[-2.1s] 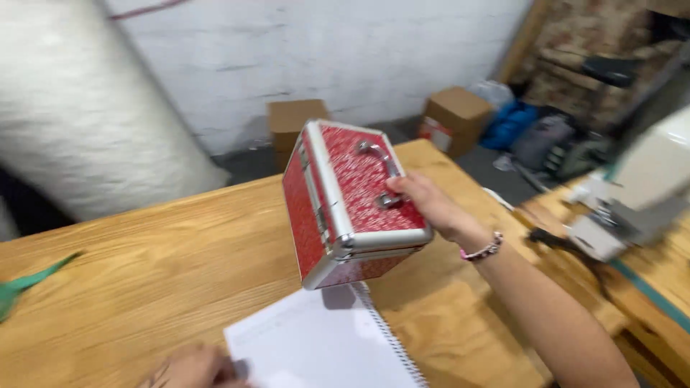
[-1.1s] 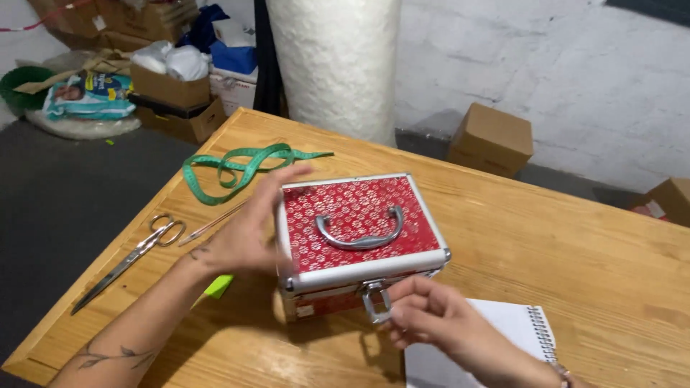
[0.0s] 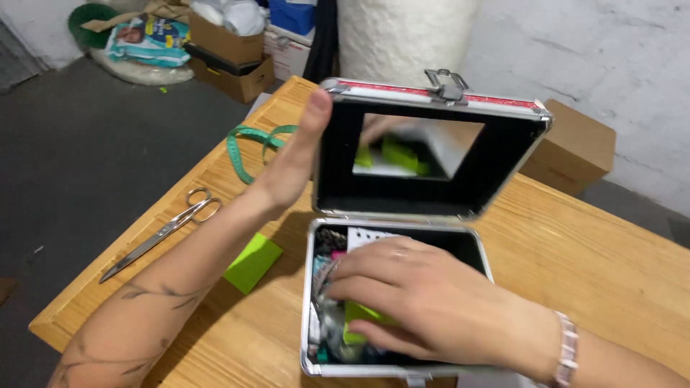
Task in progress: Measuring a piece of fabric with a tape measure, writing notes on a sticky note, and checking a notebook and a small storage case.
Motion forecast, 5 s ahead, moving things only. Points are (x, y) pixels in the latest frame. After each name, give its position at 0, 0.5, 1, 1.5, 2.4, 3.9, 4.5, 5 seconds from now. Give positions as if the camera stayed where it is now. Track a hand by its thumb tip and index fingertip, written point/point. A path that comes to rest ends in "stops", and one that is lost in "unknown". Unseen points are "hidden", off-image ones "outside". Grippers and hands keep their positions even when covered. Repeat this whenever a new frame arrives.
red patterned storage case: (408, 232) (408, 231) (416, 228) (420, 229) (427, 231) (459, 310) (478, 373) (476, 378)
white perforated paper scrap: (372, 239) (474, 258) (482, 282) (458, 274) (495, 280) hidden (420, 288) hidden
folded neon green paper: (367, 320) (437, 368) hidden hidden outside outside outside hidden
left hand: (320, 97)/(358, 111) (338, 115)/(342, 147) (336, 122)/(391, 124) (343, 128)/(388, 148) (358, 137)/(351, 193) (388, 197)/(398, 169) (382, 304)/(422, 254) outside
right hand: (350, 331)/(338, 296) (389, 325)/(399, 315) (383, 348)/(378, 315) (402, 361)/(357, 347) (397, 333)/(397, 305) (580, 366)/(556, 343) (457, 330)/(424, 311) outside

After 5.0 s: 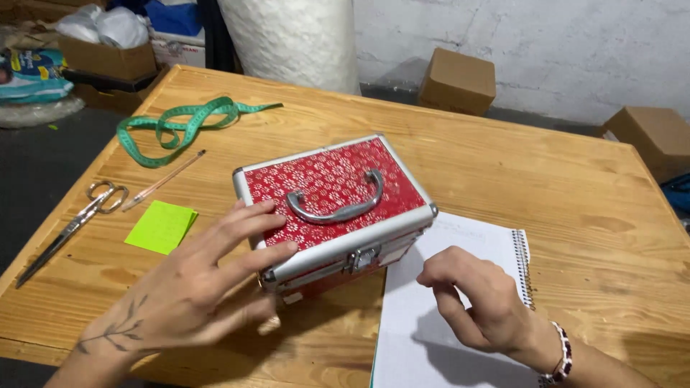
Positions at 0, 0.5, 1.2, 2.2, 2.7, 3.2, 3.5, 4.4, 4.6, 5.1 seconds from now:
red patterned storage case: (334, 221) (345, 207) (332, 215) (336, 211) (339, 208) (340, 164) (340, 117) (335, 114) stops
white spiral notebook: (453, 307) (453, 307) (453, 307) (453, 307) (453, 307) (453, 307) (453, 307) (430, 296) (430, 298) (421, 286)
small black eraser: hidden (456, 291) (457, 240) hidden hidden (461, 286) (466, 272) (480, 229) (482, 221) (401, 232)
left hand: (265, 305)/(292, 249) (345, 272)/(376, 249) (285, 318)/(225, 234) (256, 252)/(249, 202) (305, 267)/(241, 207) (363, 241)/(363, 184) (348, 163)/(362, 119) outside (390, 381)/(419, 368) (378, 372)/(387, 348)
right hand: (443, 283)/(424, 280) (440, 283)/(426, 278) (429, 227)/(422, 197) (341, 287)/(361, 215) (343, 268)/(338, 231) (445, 289)/(435, 288) (532, 235)/(547, 260) (452, 215)/(469, 220) (462, 221)/(466, 221) (402, 241)/(395, 227)

